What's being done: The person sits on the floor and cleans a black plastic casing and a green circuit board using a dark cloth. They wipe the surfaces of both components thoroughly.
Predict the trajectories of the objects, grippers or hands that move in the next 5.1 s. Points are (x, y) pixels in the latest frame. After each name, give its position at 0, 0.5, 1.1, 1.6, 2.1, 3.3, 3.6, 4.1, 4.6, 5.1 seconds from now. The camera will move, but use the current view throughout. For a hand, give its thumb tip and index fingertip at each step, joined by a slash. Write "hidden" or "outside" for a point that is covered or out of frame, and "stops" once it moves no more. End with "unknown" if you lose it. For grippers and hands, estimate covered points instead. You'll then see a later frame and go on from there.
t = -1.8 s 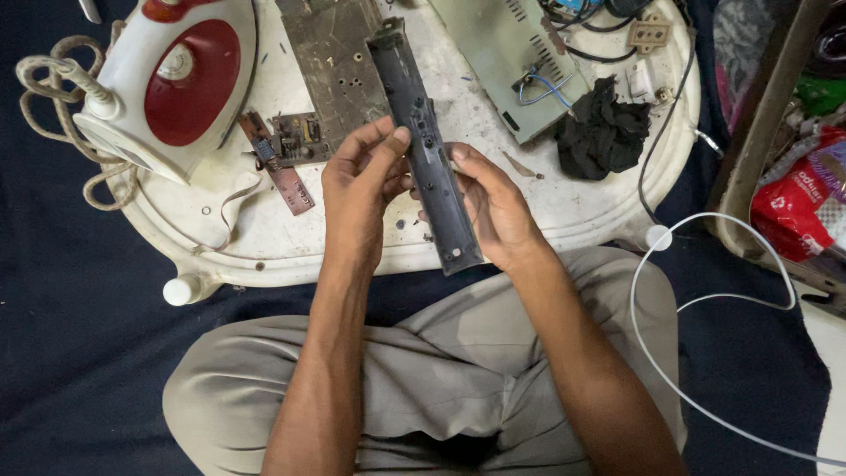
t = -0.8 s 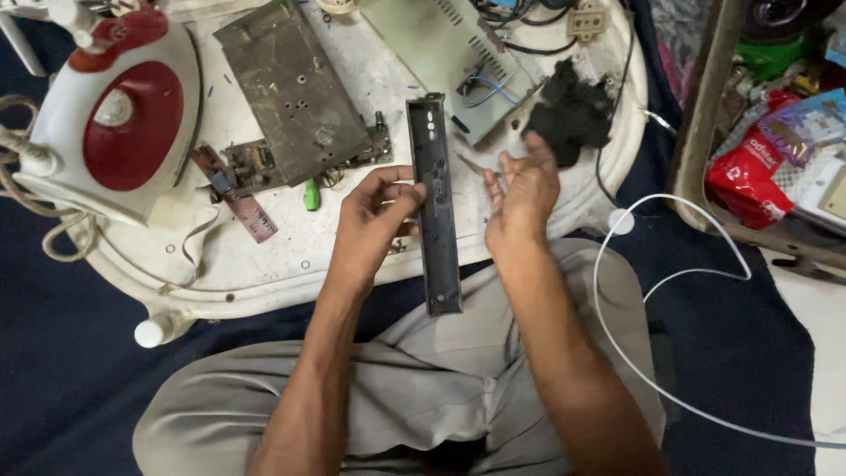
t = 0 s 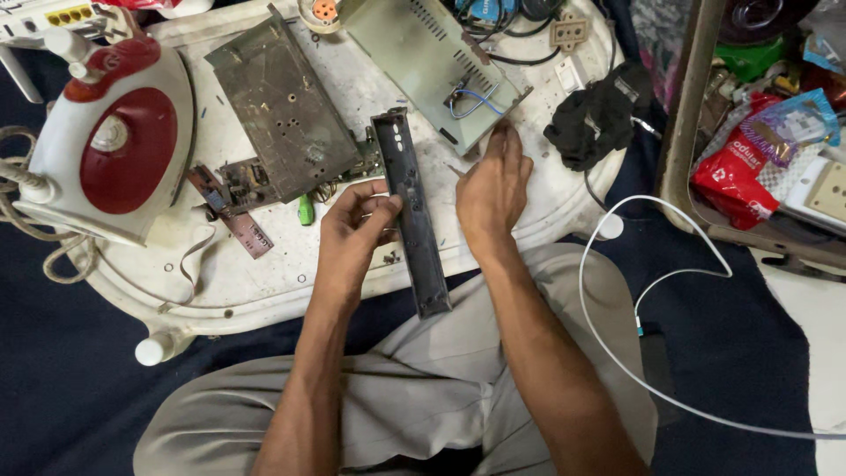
long black plastic casing panel: (411, 213) (404, 209) (377, 189) (371, 187) (370, 180) (382, 170) (379, 167) (386, 170) (389, 175) (398, 180)
small round dark button: (501, 127) (467, 138) (416, 154) (405, 170) (392, 174) (409, 169) (399, 174) (388, 172) (388, 171) hidden
left hand: (392, 204)/(390, 189) (384, 199)/(381, 183) (352, 187)/(350, 170) (350, 189)/(346, 166) (353, 188)/(344, 160) (373, 199)/(353, 161) (371, 198)/(352, 159) (377, 202)/(356, 161) (381, 202)/(365, 157) (385, 202)/(373, 162)
right hand: (481, 165)/(500, 124) (470, 156)/(481, 139) (422, 167)/(422, 142) (408, 182)/(406, 152) (398, 185)/(404, 154) (408, 182)/(422, 158) (396, 184)/(412, 169) (390, 183)/(396, 171) (391, 180)/(394, 165) (402, 181)/(410, 164)

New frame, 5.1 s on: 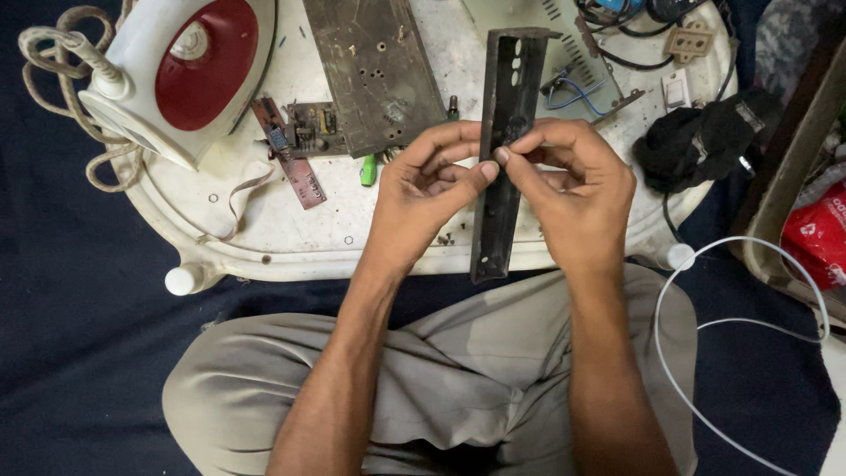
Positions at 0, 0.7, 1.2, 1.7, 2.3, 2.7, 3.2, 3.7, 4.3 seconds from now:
long black plastic casing panel: (505, 153) (498, 161) (495, 163) (492, 156) (470, 144) (468, 145) (494, 141) (518, 129) (473, 124)
left hand: (486, 174)/(481, 128) (478, 165)/(476, 136) (475, 161)/(474, 133) (470, 157)/(469, 129) (448, 140)/(444, 117) (445, 141)/(443, 121) (434, 143)/(441, 125) (447, 154)/(451, 151) (459, 159)/(462, 152)
right hand: (508, 156)/(524, 140) (532, 139)/(539, 131) (529, 138)/(525, 125) (531, 131)/(517, 125) (471, 187)/(484, 107) (479, 188)/(486, 116) (518, 146)/(499, 106) (496, 184)/(535, 107) (476, 192)/(500, 128)

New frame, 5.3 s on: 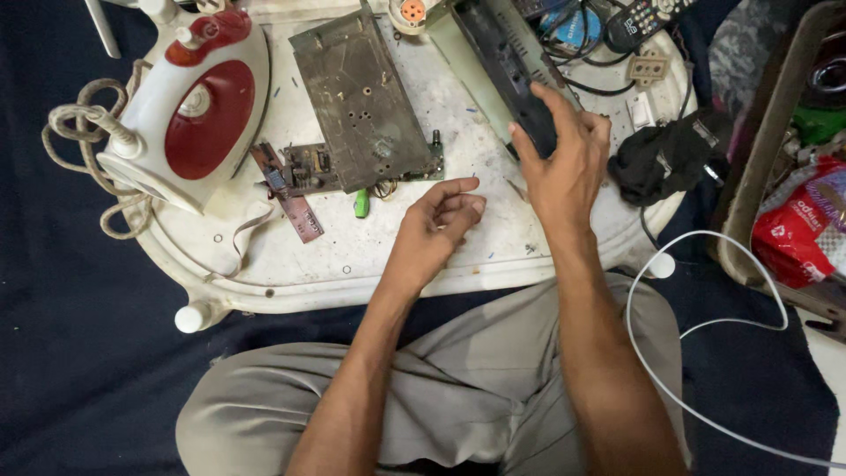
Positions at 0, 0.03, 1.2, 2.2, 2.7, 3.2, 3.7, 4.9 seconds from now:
long black plastic casing panel: (509, 73) (507, 72) (518, 89) stops
small black plastic strip: (512, 151) (512, 151) (512, 151) (512, 151) (512, 151) (462, 155) (454, 157) (445, 168)
left hand: (479, 211)/(477, 184) (479, 211)/(477, 185) (437, 196)/(435, 184) (391, 176)/(410, 180) (397, 179)/(414, 181) (411, 187)/(423, 184) (453, 181)/(459, 156) (446, 179)/(449, 154)
right hand: (511, 132)/(536, 89) (511, 132)/(535, 89) (473, 172)/(477, 146) (471, 193)/(519, 145) (491, 174)/(508, 151) (466, 174)/(474, 160) (487, 175)/(479, 172) (532, 152)/(585, 109)

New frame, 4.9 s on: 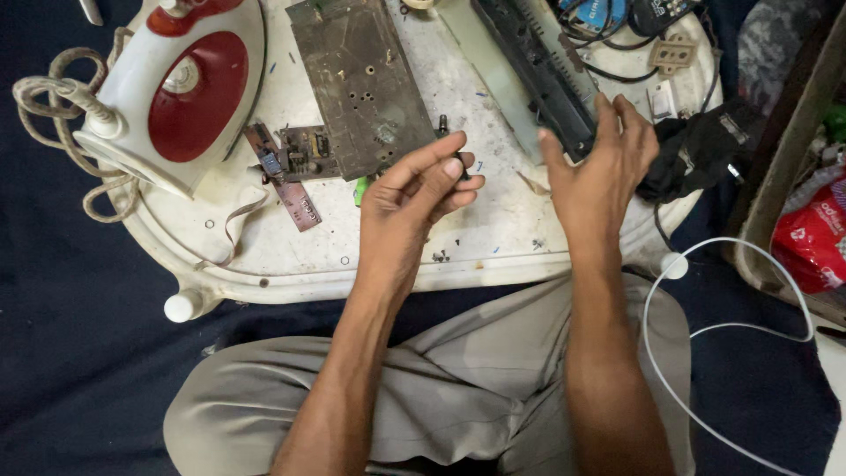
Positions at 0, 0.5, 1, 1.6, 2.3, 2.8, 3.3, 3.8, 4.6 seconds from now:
long black plastic casing panel: (535, 75) (524, 72) (415, 103) (406, 118) (422, 117) (422, 128) (423, 132) (409, 138) (398, 145)
small black plastic strip: (461, 165) (447, 158) (386, 141) (372, 144) (354, 148) (349, 168) (345, 161) (342, 153) (335, 156)
left hand: (452, 169)/(456, 141) (453, 175)/(446, 139) (405, 155)/(394, 133) (390, 148)/(373, 120) (387, 145)/(383, 117) (390, 145)/(389, 133) (403, 141)/(395, 136) (395, 131)/(381, 127) (384, 148)/(374, 138)
right hand: (542, 141)/(602, 96) (527, 138)/(572, 101) (472, 179)/(507, 134) (451, 197)/(488, 157) (450, 203)/(483, 135) (444, 218)/(466, 159) (433, 218)/(454, 141) (432, 229)/(448, 151) (430, 234)/(442, 157)

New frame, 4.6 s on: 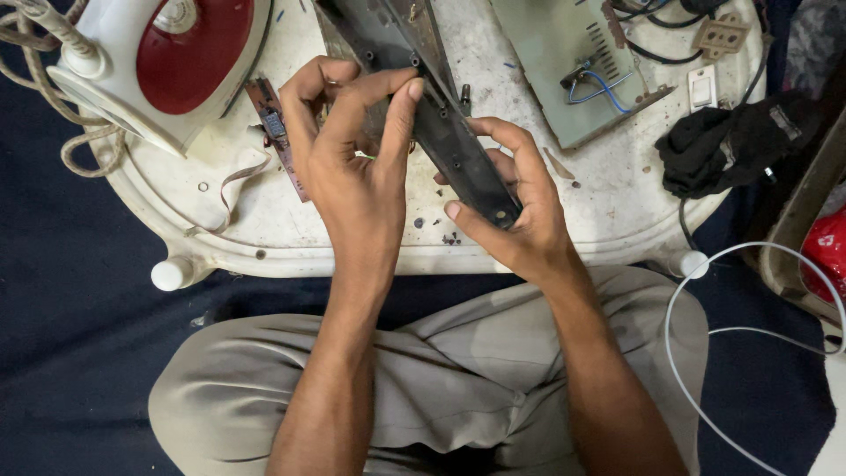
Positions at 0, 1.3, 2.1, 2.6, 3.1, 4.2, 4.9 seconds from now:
long black plastic casing panel: (430, 103) (428, 102) (433, 99) (469, 97) (467, 94) (473, 100) (473, 101)
small black plastic strip: (434, 91) (427, 85) (432, 88) (459, 97) (463, 92) (479, 101) (475, 107)
left hand: (413, 106)/(402, 94) (411, 87)/(402, 81) (414, 83)/(398, 83) (430, 107)/(417, 119) (429, 104)/(423, 88) (446, 124)/(441, 105) (441, 123)/(439, 98)
right hand: (451, 209)/(472, 123) (447, 208)/(465, 121) (450, 204)/(466, 125) (464, 189)/(489, 108) (464, 188)/(490, 107) (467, 191)/(497, 109) (466, 193)/(498, 112)

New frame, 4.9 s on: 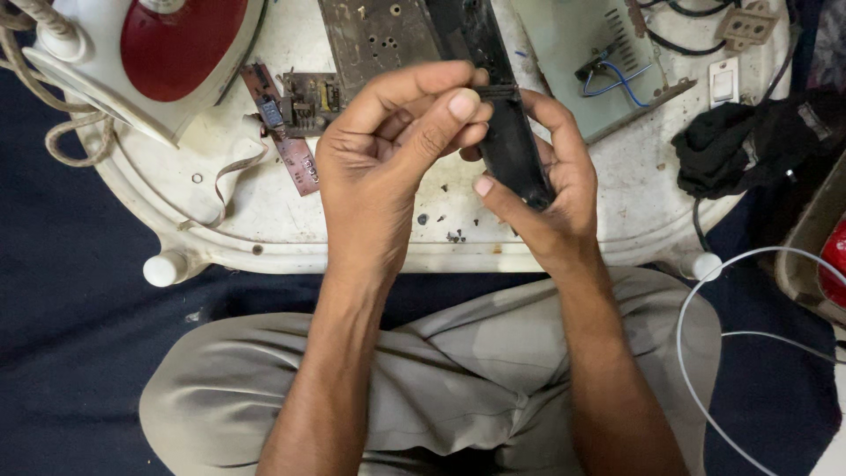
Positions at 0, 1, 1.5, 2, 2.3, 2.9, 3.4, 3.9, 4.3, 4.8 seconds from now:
long black plastic casing panel: (489, 85) (478, 77) (461, 81) (446, 89) (445, 90) (442, 87) (441, 87) (456, 83) (450, 80) (444, 84)
small black plastic strip: (496, 91) (463, 66) (449, 60) (440, 57) (438, 58) (434, 56) hidden hidden hidden hidden
left hand: (458, 109)/(456, 80) (449, 95)/(418, 69) (434, 78)/(413, 68) (424, 69)/(392, 57) (423, 72)/(392, 60) (418, 69)/(394, 64) (428, 69)/(401, 60) (437, 77)/(421, 53) (445, 106)/(414, 56) (438, 110)/(407, 62)
right hand: (479, 184)/(515, 97) (473, 182)/(514, 97) (468, 188)/(504, 98) (464, 198)/(492, 105) stops

